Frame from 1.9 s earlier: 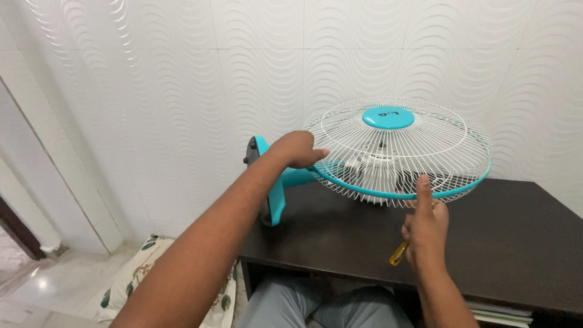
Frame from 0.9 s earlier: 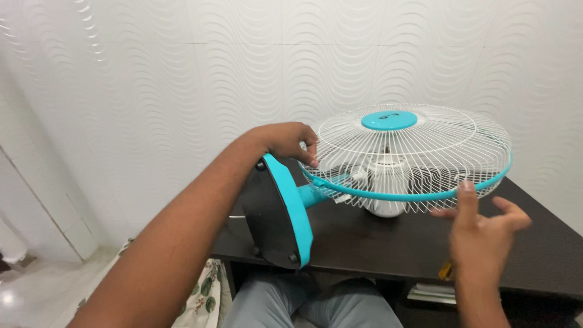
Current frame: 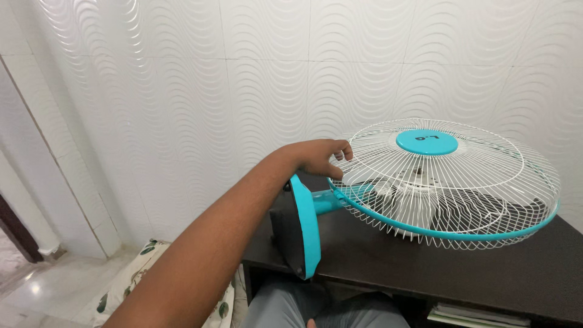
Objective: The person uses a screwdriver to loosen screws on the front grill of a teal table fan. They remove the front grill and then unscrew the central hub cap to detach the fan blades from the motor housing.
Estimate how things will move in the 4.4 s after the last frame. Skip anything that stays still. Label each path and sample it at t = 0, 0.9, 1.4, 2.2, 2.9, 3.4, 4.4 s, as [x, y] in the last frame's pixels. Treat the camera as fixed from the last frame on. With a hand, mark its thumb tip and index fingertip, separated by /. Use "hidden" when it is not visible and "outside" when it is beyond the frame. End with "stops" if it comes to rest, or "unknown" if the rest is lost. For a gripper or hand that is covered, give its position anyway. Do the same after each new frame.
teal table fan with white wire grill: [417, 187] [413, 178] [408, 176] [408, 179] [409, 180] [410, 179] [413, 183]
yellow-handled screwdriver: hidden [370, 218] [375, 207] [372, 203] [372, 207] [373, 206] [364, 209]
left hand: [337, 179]/[348, 159] [335, 170]/[338, 150] [338, 175]/[341, 150] [335, 174]/[351, 147] [337, 175]/[328, 165] [337, 184]/[323, 165] [340, 183]/[330, 172]
right hand: [361, 277]/[347, 277] [359, 218]/[368, 207] [363, 205]/[372, 199] [359, 204]/[368, 197] [362, 207]/[369, 199] [364, 206]/[370, 199] [355, 211]/[365, 209]

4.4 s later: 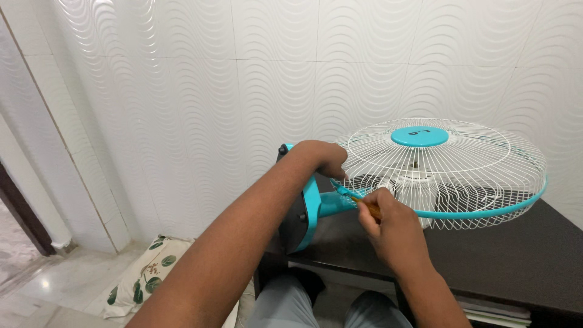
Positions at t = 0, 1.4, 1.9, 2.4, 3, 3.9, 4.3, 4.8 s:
right hand: [358, 207]/[368, 205] [359, 212]/[366, 207] [365, 206]/[375, 210] [365, 211]/[372, 217] [362, 211]/[369, 207] [364, 209]/[370, 207] [367, 201]/[381, 206] [358, 209]/[361, 203]

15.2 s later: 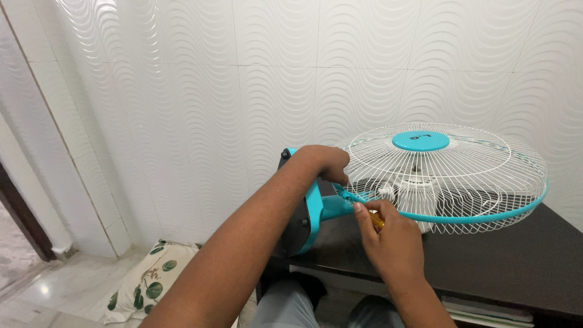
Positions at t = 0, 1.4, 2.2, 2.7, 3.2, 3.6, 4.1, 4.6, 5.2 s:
right hand: [359, 208]/[368, 211] [363, 208]/[367, 212] [352, 216]/[355, 209] [359, 214]/[365, 206] [359, 213]/[364, 207] [361, 211]/[365, 205] [361, 210]/[368, 209] [360, 211]/[368, 211] [359, 215]/[362, 206]

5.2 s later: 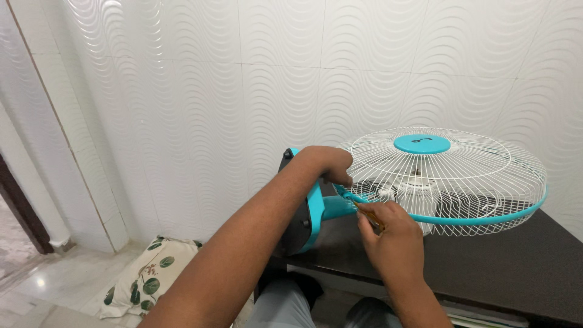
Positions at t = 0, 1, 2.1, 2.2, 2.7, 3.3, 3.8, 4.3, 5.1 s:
right hand: [360, 216]/[363, 207] [359, 210]/[367, 217] [363, 209]/[369, 212] [361, 209]/[367, 211] [360, 210]/[369, 218] [355, 212]/[363, 211] [358, 211]/[367, 218] [360, 213]/[369, 217] [360, 209]/[363, 212]

